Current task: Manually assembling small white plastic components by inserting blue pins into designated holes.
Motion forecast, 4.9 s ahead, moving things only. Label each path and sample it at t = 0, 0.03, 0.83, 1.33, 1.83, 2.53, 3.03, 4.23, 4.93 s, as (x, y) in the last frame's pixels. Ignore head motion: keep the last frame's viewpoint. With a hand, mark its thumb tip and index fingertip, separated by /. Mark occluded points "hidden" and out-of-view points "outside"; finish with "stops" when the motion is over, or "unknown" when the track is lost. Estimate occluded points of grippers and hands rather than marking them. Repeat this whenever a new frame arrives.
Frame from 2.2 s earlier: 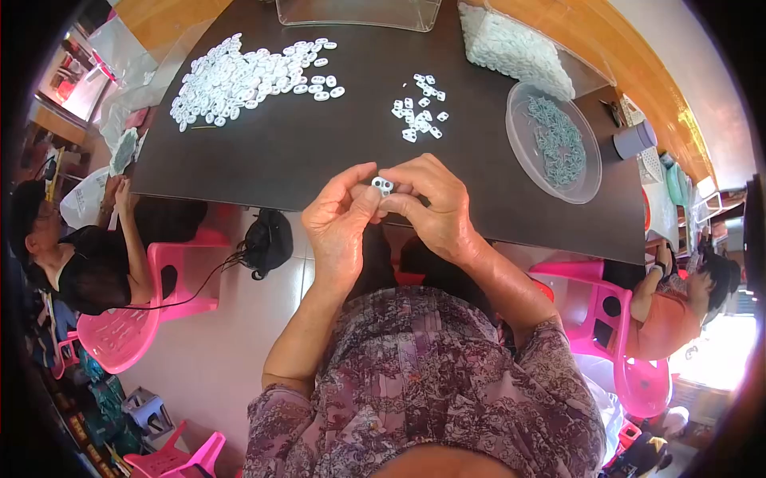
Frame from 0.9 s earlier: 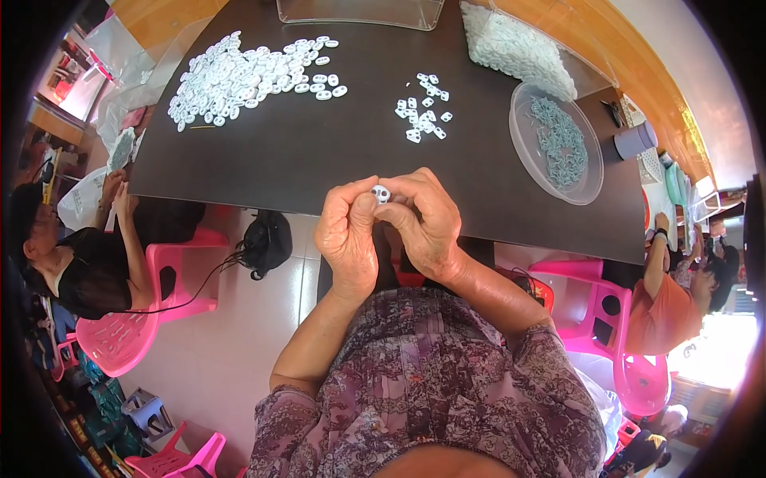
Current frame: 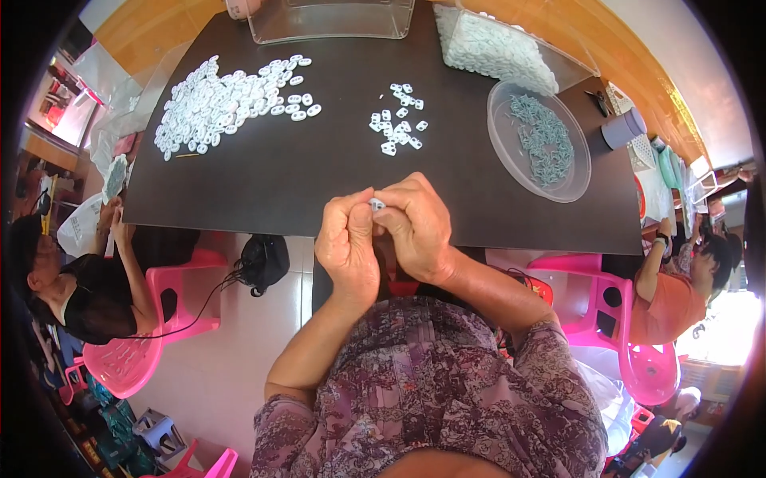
small white rectangular insert: hidden hidden hidden (347, 164) (349, 180) (358, 199) (352, 204) (346, 211) (340, 210)
small blue pin: hidden hidden hidden hidden hidden (363, 198) (363, 203) (354, 208) (347, 210)
left hand: (358, 207)/(363, 200) (358, 203)/(363, 195) (368, 146)/(366, 145) (344, 158)/(347, 154) (346, 179)/(349, 175) (359, 197)/(359, 187) (355, 206)/(353, 189) (344, 211)/(339, 179) (342, 214)/(329, 184)
right hand: (383, 205)/(383, 195) (386, 202)/(386, 191) (519, 21)/(514, 19) (507, 113)/(508, 110) (513, 114)/(515, 115) (372, 200)/(366, 191) (373, 204)/(370, 189) (358, 211)/(355, 199) (356, 210)/(354, 206)

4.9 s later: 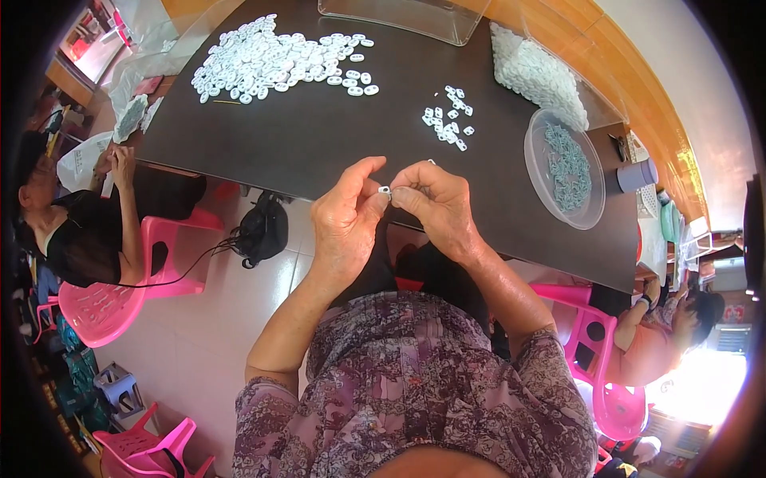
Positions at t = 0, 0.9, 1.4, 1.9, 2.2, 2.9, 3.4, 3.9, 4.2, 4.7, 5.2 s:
small white rectangular insert: (384, 190) (352, 165) (353, 162) (373, 172) (377, 175) (371, 175) (377, 177) (374, 177) (373, 178) stops
white oval plastic shell: (371, 90) (371, 90) (379, 119) (391, 156) (388, 161) (381, 163) (381, 169) (382, 169) (378, 170) (375, 171) (378, 177)
small blue pin: (390, 191) (360, 162) (361, 158) (381, 167) (383, 171) (378, 173) hidden hidden hidden hidden hidden
left hand: (385, 194)/(379, 163) (356, 166)/(356, 150) (355, 164)/(357, 151) (378, 175)/(378, 160) (380, 178)/(381, 163) (377, 177)/(376, 159) (381, 179)/(376, 160) unknown
right hand: (399, 193)/(397, 189) (384, 91)/(378, 82) (384, 119)/(380, 113) (399, 153)/(394, 146) (397, 157)/(395, 151) (390, 162)/(389, 157) (393, 169)/(388, 164) (394, 171)/(388, 163) (391, 172)/(385, 164) (388, 172)/(383, 167) (385, 185)/(383, 172)

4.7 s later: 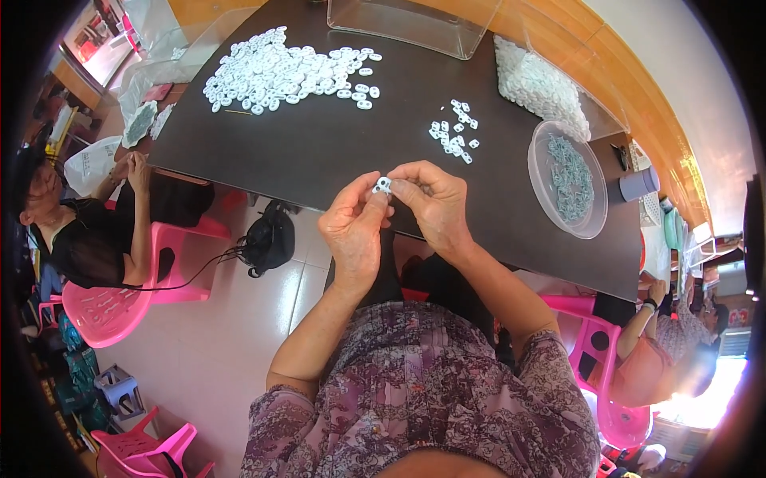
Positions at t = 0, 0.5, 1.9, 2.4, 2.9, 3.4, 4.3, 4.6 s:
small white rectangular insert: (379, 190) (382, 194) (391, 197) (392, 197) (389, 204) (387, 207) (392, 216) (391, 217)
white oval plastic shell: (384, 183) (387, 189) (394, 190) (395, 190) (391, 196) (388, 201) (393, 212) (392, 214)
right hand: (396, 184)/(391, 179) (393, 197)/(392, 184) (402, 201)/(403, 182) (401, 200)/(405, 181) (395, 206)/(399, 187) (390, 213)/(397, 193) (390, 218)/(401, 201) (391, 218)/(400, 202)

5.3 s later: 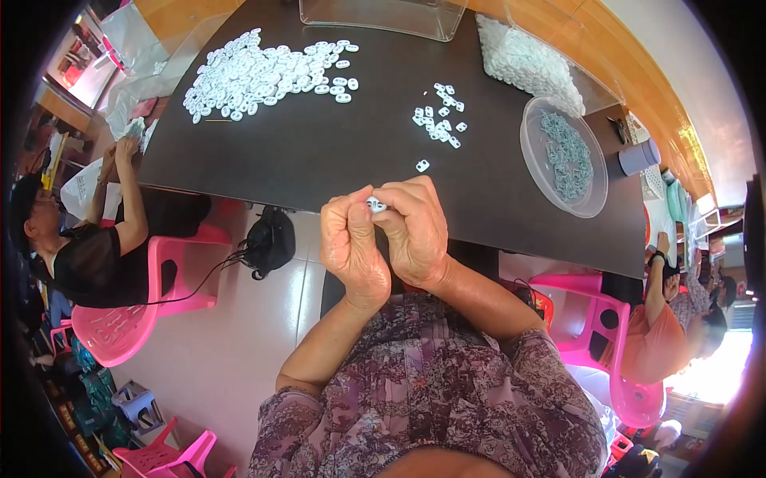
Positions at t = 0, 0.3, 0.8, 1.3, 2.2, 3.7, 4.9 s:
small white rectangular insert: (376, 207) (385, 199) (463, 141) (515, 105) hidden hidden hidden
white oval plastic shell: (376, 204) (385, 197) (463, 140) (515, 105) hidden hidden hidden
small white rectangular insert: (423, 165) (423, 165) (423, 165) (422, 173) hidden (426, 175) (424, 185)
left hand: (357, 206)/(366, 197) (369, 202)/(377, 182) (402, 191)/(401, 174) (416, 169)/(418, 163) (412, 183)/(414, 174) (425, 180)/(426, 174) (419, 184)/(421, 181)
right hand: (373, 208)/(382, 192) (393, 200)/(400, 185) (558, 51)/(562, 44) (555, 50)/(560, 46) (498, 115)/(495, 109) (442, 177)/(440, 178) (536, 138)/(541, 141)

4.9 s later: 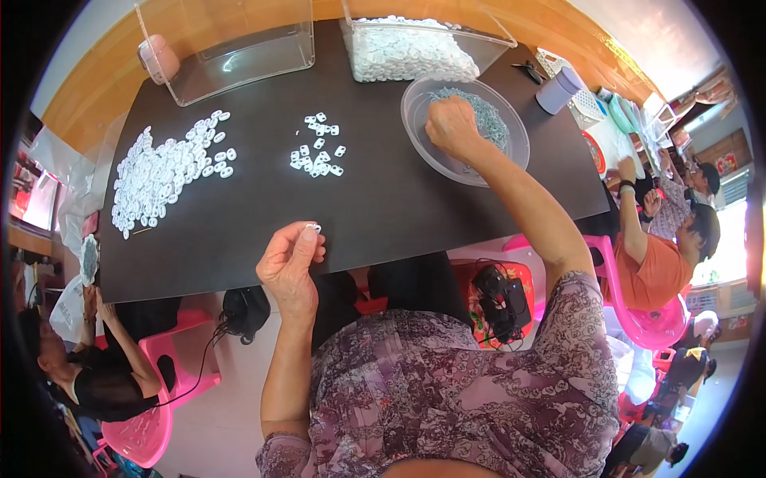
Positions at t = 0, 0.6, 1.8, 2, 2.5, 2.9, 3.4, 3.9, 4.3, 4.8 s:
small white rectangular insert: (314, 227) (315, 228) (303, 246) (304, 245) (291, 244) (287, 242) (272, 239) (251, 230) (247, 231) (244, 229)
small blue pin: hidden hidden (309, 244) (306, 243) (299, 240) (289, 239) (278, 237) (255, 223) (252, 224) (247, 222)
left hand: (309, 229)/(311, 224) (309, 229)/(312, 221) (302, 250)/(304, 243) (306, 250)/(304, 246) (289, 246)/(293, 238) (285, 245)/(287, 238) (270, 240)/(276, 234) (248, 233)/(253, 225) (244, 234)/(247, 225) (241, 232)/(243, 223)
right hand: (433, 121)/(439, 122) (378, 190)/(374, 181) (315, 244)/(312, 229) (313, 244)/(309, 231) (303, 235)/(303, 232) (297, 235)/(297, 234) (284, 229)/(285, 229) (263, 193)/(264, 189) (238, 162)/(240, 161) (241, 178)/(243, 169)

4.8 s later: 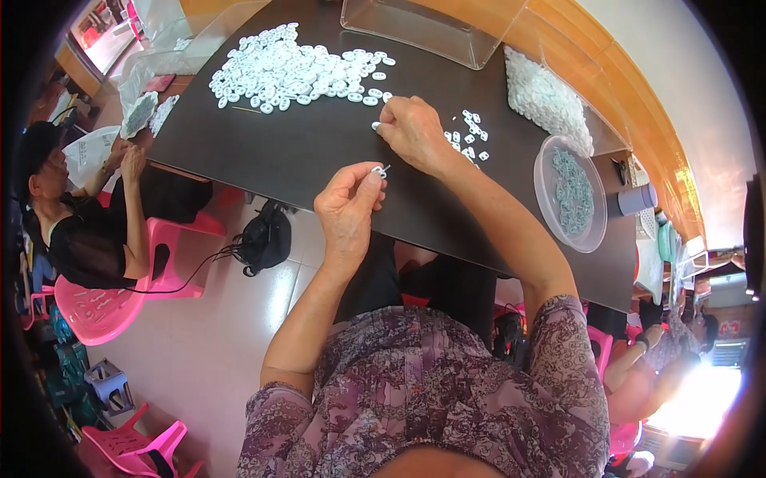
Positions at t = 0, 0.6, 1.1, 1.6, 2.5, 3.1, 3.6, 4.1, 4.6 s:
small white rectangular insert: (379, 172) (410, 194) (429, 197) (421, 200) (420, 215) (419, 218) (418, 216) (418, 213) (419, 210)
small blue pin: (387, 167) (416, 186) (433, 187) (424, 190) (422, 207) (420, 212) hidden hidden hidden
white oval plastic shell: (377, 125) (429, 178) (436, 200) (430, 206) (435, 203) (427, 204) stops
left hand: (377, 173)/(380, 166) (404, 184)/(407, 183) (420, 187)/(422, 181) (411, 189)/(414, 185) (413, 207)/(412, 203) (414, 211)/(414, 206) (413, 210)/(414, 204) (415, 212)/(408, 192) (415, 208)/(413, 188)
right hand: (383, 125)/(390, 119) (434, 178)/(429, 167) (443, 198)/(432, 189) (432, 210)/(426, 199) (439, 207)/(434, 188) (433, 210)/(427, 190) (430, 212)/(425, 192) stops

